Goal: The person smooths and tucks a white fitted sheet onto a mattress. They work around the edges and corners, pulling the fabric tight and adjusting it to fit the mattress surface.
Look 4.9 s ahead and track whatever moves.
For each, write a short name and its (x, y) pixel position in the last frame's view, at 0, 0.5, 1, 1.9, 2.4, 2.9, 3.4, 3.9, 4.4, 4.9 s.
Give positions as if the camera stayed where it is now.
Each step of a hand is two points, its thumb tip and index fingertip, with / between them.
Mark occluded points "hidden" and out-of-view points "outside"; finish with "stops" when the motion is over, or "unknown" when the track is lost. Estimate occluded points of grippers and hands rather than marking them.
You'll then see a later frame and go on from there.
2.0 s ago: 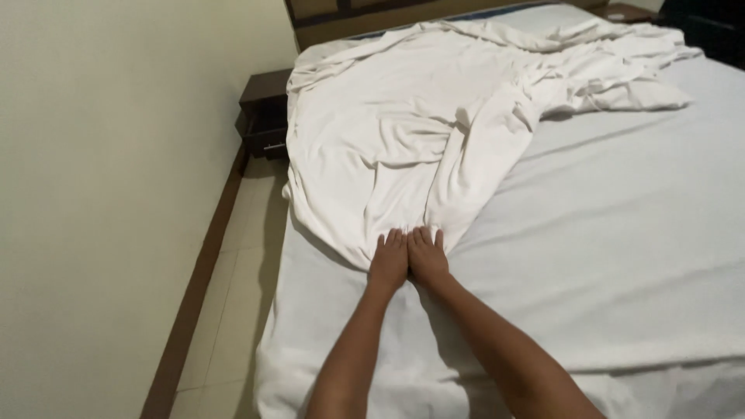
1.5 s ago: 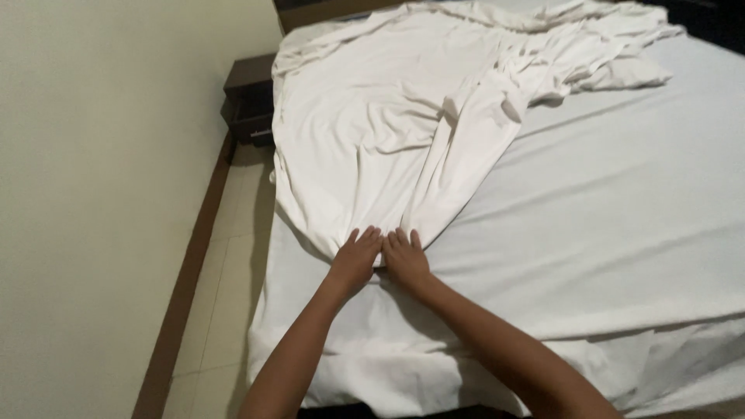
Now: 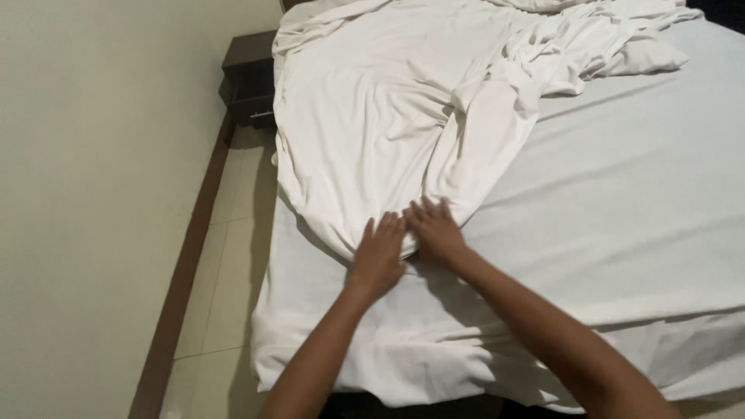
crumpled white fitted sheet: (428, 81) (427, 80) (438, 83) (439, 72) (434, 66) (428, 70) (431, 63) (433, 64) (439, 71) (442, 86)
left hand: (397, 257)/(401, 214) (422, 241)/(417, 219) (421, 239)/(420, 219) (420, 239)/(422, 214) (449, 234)/(443, 201) (434, 231)/(436, 208) (415, 245)/(422, 214) (434, 218)/(435, 190) (422, 266)/(431, 233) (462, 260)/(452, 216)
right hand: (408, 257)/(407, 205) (425, 240)/(423, 213) (426, 247)/(428, 214) (426, 245)/(429, 209) (451, 233)/(444, 194) (440, 240)/(439, 202) (428, 244)/(424, 204) (451, 220)/(439, 186) (440, 267)/(438, 230) (458, 220)/(453, 189)

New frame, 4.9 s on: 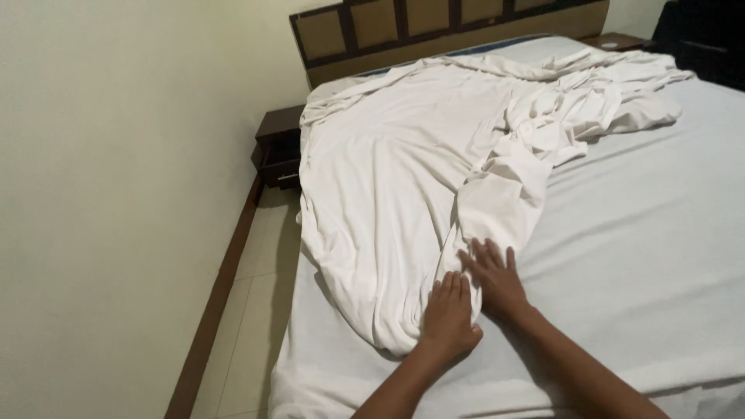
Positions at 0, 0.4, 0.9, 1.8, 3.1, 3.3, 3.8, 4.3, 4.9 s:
crumpled white fitted sheet: (448, 154) (453, 141) (449, 151) (437, 151) (408, 155) (407, 137) (413, 134) (410, 151) (418, 140)
left hand: (474, 326)/(461, 278) (471, 294)/(457, 260) (450, 329)/(458, 299) (465, 300)/(457, 273) (336, 322)/(354, 294) (351, 223)/(355, 205) (370, 227)/(363, 197) (372, 229)/(365, 211) (369, 234)/(365, 220)
right hand: (469, 282)/(463, 250) (471, 281)/(456, 247) (469, 324)/(456, 281) (485, 294)/(462, 260) (376, 332)/(363, 294) (398, 230)/(381, 206) (375, 230)/(380, 196) (374, 230)/(387, 204) (386, 241)/(383, 221)

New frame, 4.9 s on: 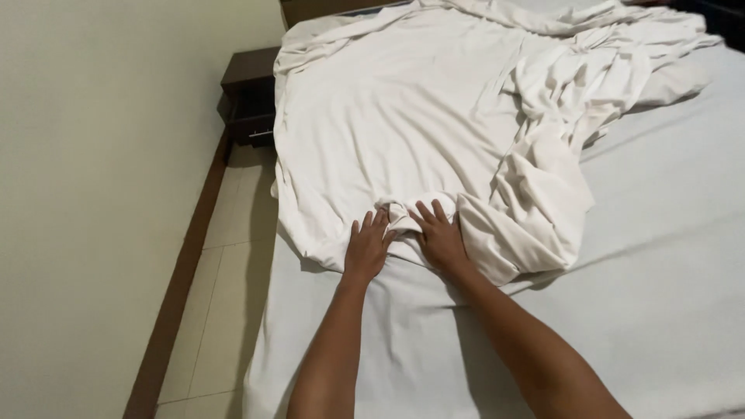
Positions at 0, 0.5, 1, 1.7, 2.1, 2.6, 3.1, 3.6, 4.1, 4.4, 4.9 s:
crumpled white fitted sheet: (449, 102) (457, 105) (447, 110) (449, 127) (443, 129) (444, 132) (469, 141) (479, 143) (447, 139) (435, 121) (436, 127)
left hand: (395, 230)/(385, 211) (380, 279)/(384, 250) (395, 327)/(405, 274) (390, 320)/(392, 288) (345, 392)/(374, 352) (413, 344)/(409, 309) (373, 363)/(379, 329) (434, 362)/(446, 323) (476, 350)/(479, 307) (413, 328)/(422, 294) (342, 245)/(316, 217)
right hand: (414, 235)/(408, 211) (411, 287)/(411, 255) (391, 332)/(389, 292) (397, 332)/(397, 290) (388, 384)/(374, 356) (418, 353)/(415, 313) (459, 335)/(445, 313) (483, 339)/(479, 304) (488, 309)/(497, 258) (497, 252)/(483, 221) (417, 208)/(397, 171)

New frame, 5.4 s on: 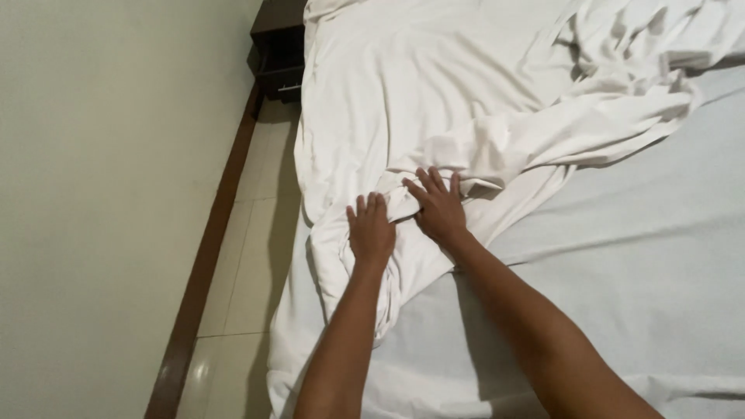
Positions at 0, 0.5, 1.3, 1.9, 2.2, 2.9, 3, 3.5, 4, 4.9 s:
crumpled white fitted sheet: (477, 70) (488, 70) (488, 140) (477, 139) (481, 147) (464, 141) (464, 146) (465, 147) (466, 148) (485, 144)
left hand: (389, 222)/(376, 195) (392, 234)/(396, 206) (423, 373)/(439, 318) (406, 385)/(432, 354) outside/(436, 361) (419, 348)/(403, 304) (424, 373)/(410, 320) (414, 287)/(409, 256) (400, 357)/(407, 316) outside/(417, 379)
right hand: (412, 211)/(403, 178) (438, 228)/(426, 197) (471, 380)/(457, 313) (496, 402)/(460, 346) outside/(477, 359) (412, 338)/(412, 294) (420, 356)/(415, 312) (415, 286)/(417, 253) (417, 345)/(411, 308) outside/(433, 385)

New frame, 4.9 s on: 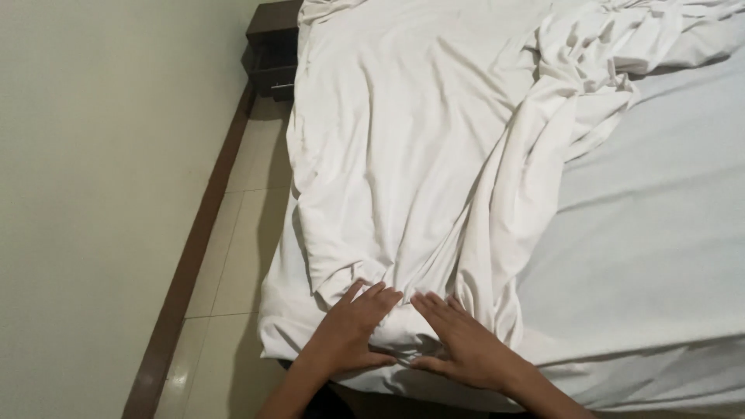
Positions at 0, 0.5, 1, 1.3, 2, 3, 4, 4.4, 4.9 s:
crumpled white fitted sheet: (466, 93) (525, 79) (511, 91) (463, 103) (438, 112) (450, 113) (454, 89) (445, 93) (442, 103)
left hand: (392, 361)/(399, 295) (418, 344)/(418, 305) (424, 343)/(426, 295) (433, 331)/(426, 293) (399, 258)/(418, 238) (442, 237)/(425, 201) (412, 242)/(426, 227) (388, 289)/(402, 276) (381, 300)/(392, 286)
right hand: (418, 361)/(413, 303) (427, 361)/(412, 302) (428, 340)/(426, 281) (418, 331)/(427, 284) (456, 260)/(447, 232) (444, 238)/(474, 200) (445, 258)/(451, 234) (433, 308)/(433, 278) (420, 322)/(421, 290)

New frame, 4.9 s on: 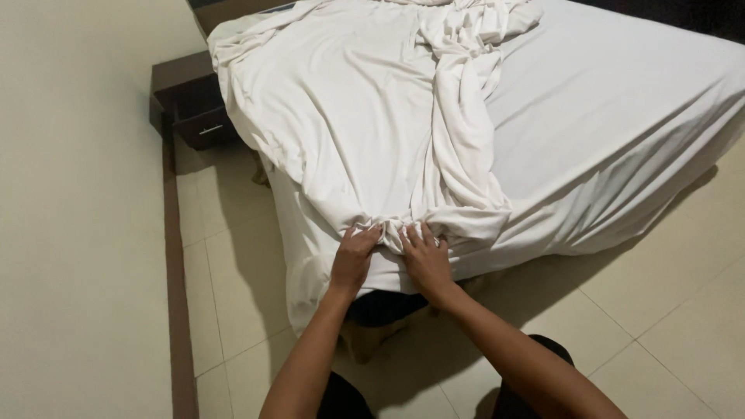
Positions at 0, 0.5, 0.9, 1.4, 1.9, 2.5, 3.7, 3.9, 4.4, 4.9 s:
crumpled white fitted sheet: (382, 84) (420, 88) (433, 98) (418, 119) (407, 124) (395, 133) (407, 151) (408, 153) (400, 152) (399, 129)
left hand: (375, 245)/(381, 230) (368, 275)/(380, 261) (398, 266)/(395, 250) (437, 254)/(419, 234) (369, 246)/(372, 229) (351, 263)/(365, 240) (392, 197)/(386, 178) (387, 197)/(386, 179) (374, 203)/(377, 187) (356, 220)/(369, 205)
right hand: (407, 255)/(401, 230) (415, 292)/(407, 266) (426, 263)/(424, 244) (436, 267)/(433, 238) (388, 269)/(399, 232) (373, 310)/(371, 260) (395, 196)/(401, 168) (397, 195)/(397, 174) (390, 205)/(388, 187) (381, 218)/(380, 204)

